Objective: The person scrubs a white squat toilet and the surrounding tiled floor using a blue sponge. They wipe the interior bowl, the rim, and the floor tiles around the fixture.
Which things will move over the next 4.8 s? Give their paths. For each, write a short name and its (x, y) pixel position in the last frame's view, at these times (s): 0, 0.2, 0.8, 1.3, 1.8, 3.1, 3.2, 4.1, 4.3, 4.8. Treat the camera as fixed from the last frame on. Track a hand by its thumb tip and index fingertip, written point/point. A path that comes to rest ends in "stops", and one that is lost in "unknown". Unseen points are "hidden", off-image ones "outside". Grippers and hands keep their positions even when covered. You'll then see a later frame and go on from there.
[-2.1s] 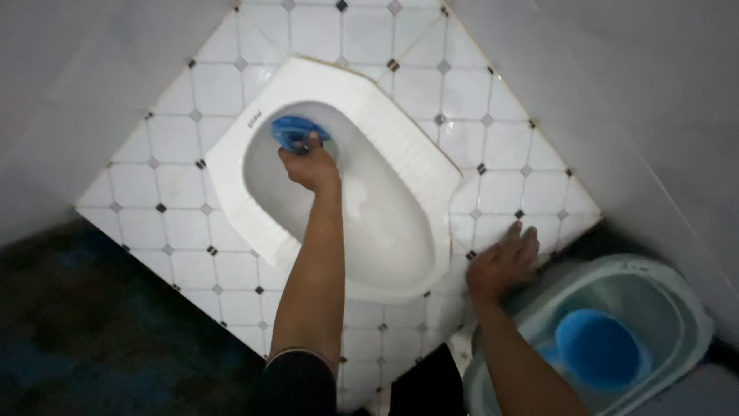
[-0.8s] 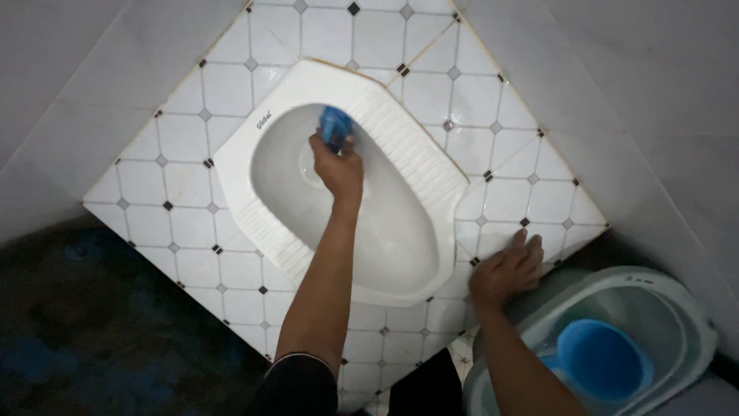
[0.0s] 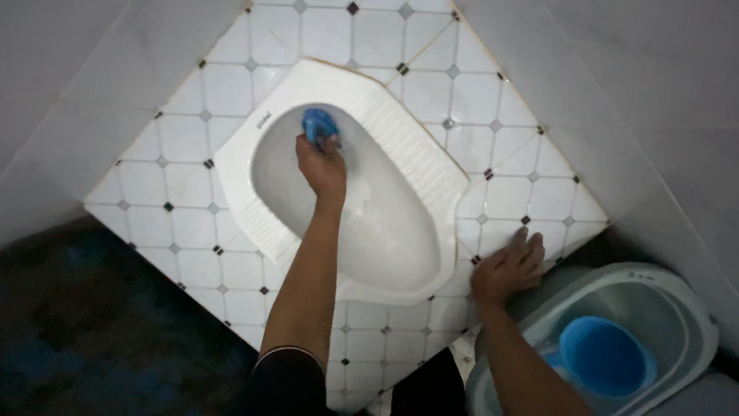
blue scrub brush: (320, 126) (354, 137) (340, 176) (270, 182) (281, 147) (323, 207) (326, 211) (349, 153) (326, 132) (354, 164)
left hand: (333, 137)/(320, 134) (358, 150)/(339, 130) (351, 185)/(330, 180) (301, 180)/(298, 173) (312, 159)/(312, 152) (325, 196)/(311, 185) (336, 193)/(319, 192) (340, 129)/(338, 143) (300, 125)/(319, 125) (361, 150)/(337, 162)

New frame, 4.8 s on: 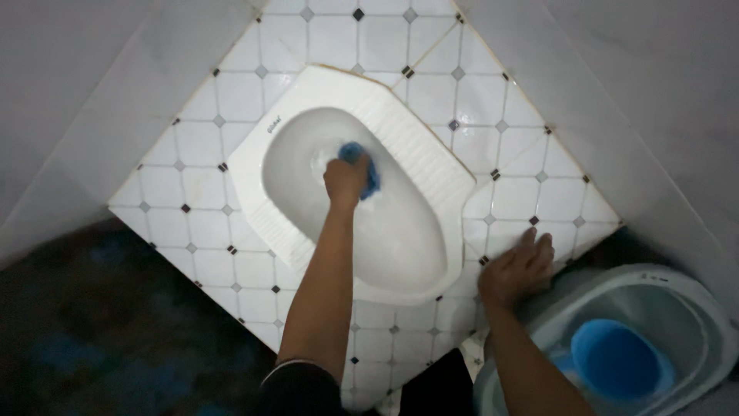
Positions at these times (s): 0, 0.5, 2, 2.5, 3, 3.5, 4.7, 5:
blue scrub brush: (361, 169) (417, 240) (313, 212) (328, 279) (312, 251) (274, 212) (265, 162) (266, 213)
left hand: (368, 155)/(344, 167) (416, 261)/(406, 233) (319, 234)/(300, 209) (328, 291)/(316, 270) (319, 266)/(300, 243) (285, 226)/(258, 203) (278, 178)/(249, 153) (281, 221)/(252, 203)

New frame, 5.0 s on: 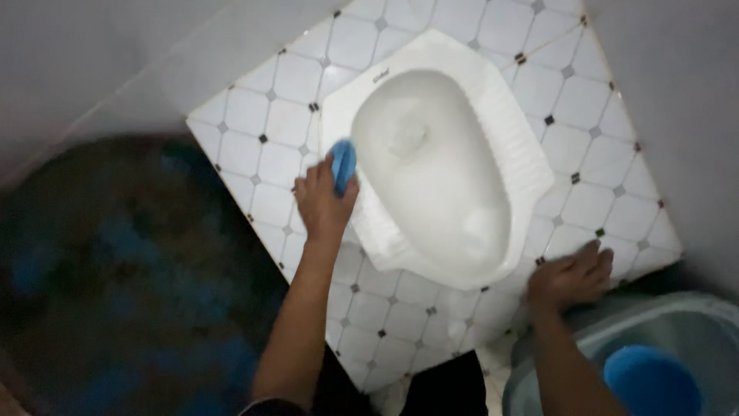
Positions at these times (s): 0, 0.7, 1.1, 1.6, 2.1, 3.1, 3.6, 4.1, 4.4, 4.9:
blue scrub brush: (342, 165) (347, 121) (340, 67) (358, 51) (405, 21) (410, 19) (308, 93) (303, 93) (305, 169) (298, 81)
left hand: (353, 177)/(331, 152) (349, 138)/(340, 107) (340, 83)/(327, 43) (353, 74)/(350, 30) (398, 38)/outside (404, 38)/outside (316, 96)/(290, 78) (313, 97)/(283, 82) (313, 167)/(292, 154) (308, 88)/(281, 70)
right hand: (572, 256)/(599, 241) (490, 194)/(547, 195) (491, 195)/(554, 193) (494, 196)/(559, 194) (490, 195)/(552, 192) (494, 196)/(558, 195) (493, 192)/(557, 189) (495, 191)/(560, 187) (501, 192)/(572, 187) (491, 189)/(561, 188)

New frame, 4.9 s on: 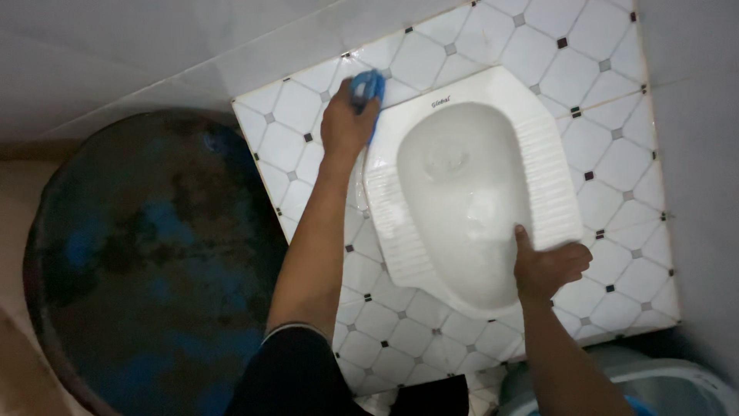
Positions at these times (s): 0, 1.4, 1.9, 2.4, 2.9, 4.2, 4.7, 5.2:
blue scrub brush: (367, 94) (363, 258) (356, 205) (370, 253) (353, 203) (365, 234) (357, 222) (365, 247)
left hand: (376, 102)/(352, 78) (375, 262)/(354, 248) (371, 209)/(342, 196) (381, 259)/(358, 247) (367, 206)/(341, 195) (378, 239)/(352, 227) (370, 224)/(343, 215) (380, 255)/(351, 240)
right hand: (513, 233)/(578, 247) (519, 239)/(586, 252) (479, 304)/(525, 305) (451, 314)/(496, 301) stops

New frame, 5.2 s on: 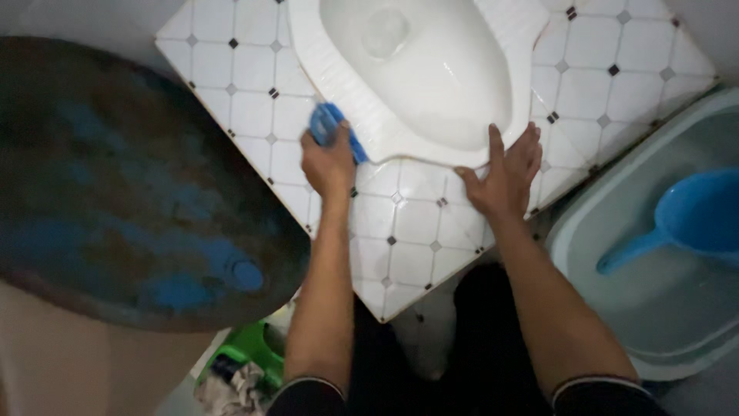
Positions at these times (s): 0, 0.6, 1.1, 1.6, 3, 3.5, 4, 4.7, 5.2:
blue scrub brush: (330, 127) (385, 198) (413, 194) (468, 204) (378, 190) (426, 185) (434, 188) (456, 231) (435, 196)
left hand: (345, 124)/(316, 131) (375, 212)/(388, 182) (402, 200)/(428, 180) (457, 207)/(481, 192) (368, 196)/(387, 178) (415, 193)/(440, 176) (423, 196)/(448, 178) (460, 247)/(449, 213) (434, 214)/(424, 181)
right hand: (457, 169)/(494, 127) (495, 212)/(534, 195) (496, 210)/(536, 193) (514, 212)/(537, 192) (519, 205)/(557, 191) stops

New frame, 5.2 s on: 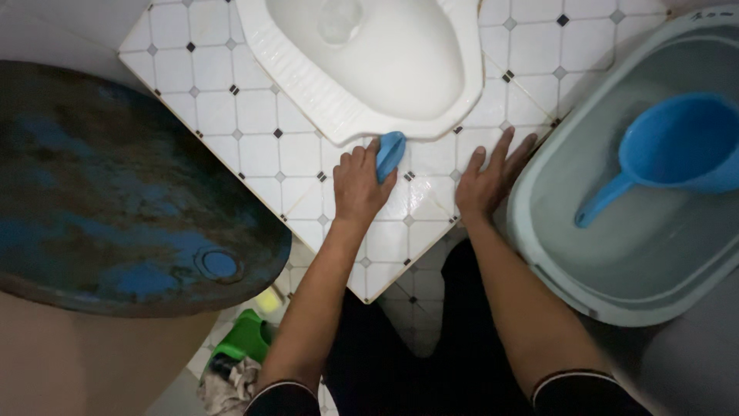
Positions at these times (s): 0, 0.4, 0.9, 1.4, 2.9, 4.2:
blue scrub brush: (389, 155) (416, 194) (437, 252) (381, 153) (386, 249) (377, 262)
left hand: (392, 173)/(375, 140) (421, 214)/(407, 180) (434, 275)/(427, 238) (385, 173)/(369, 141) (391, 265)/(377, 236) (381, 282)/(364, 253)

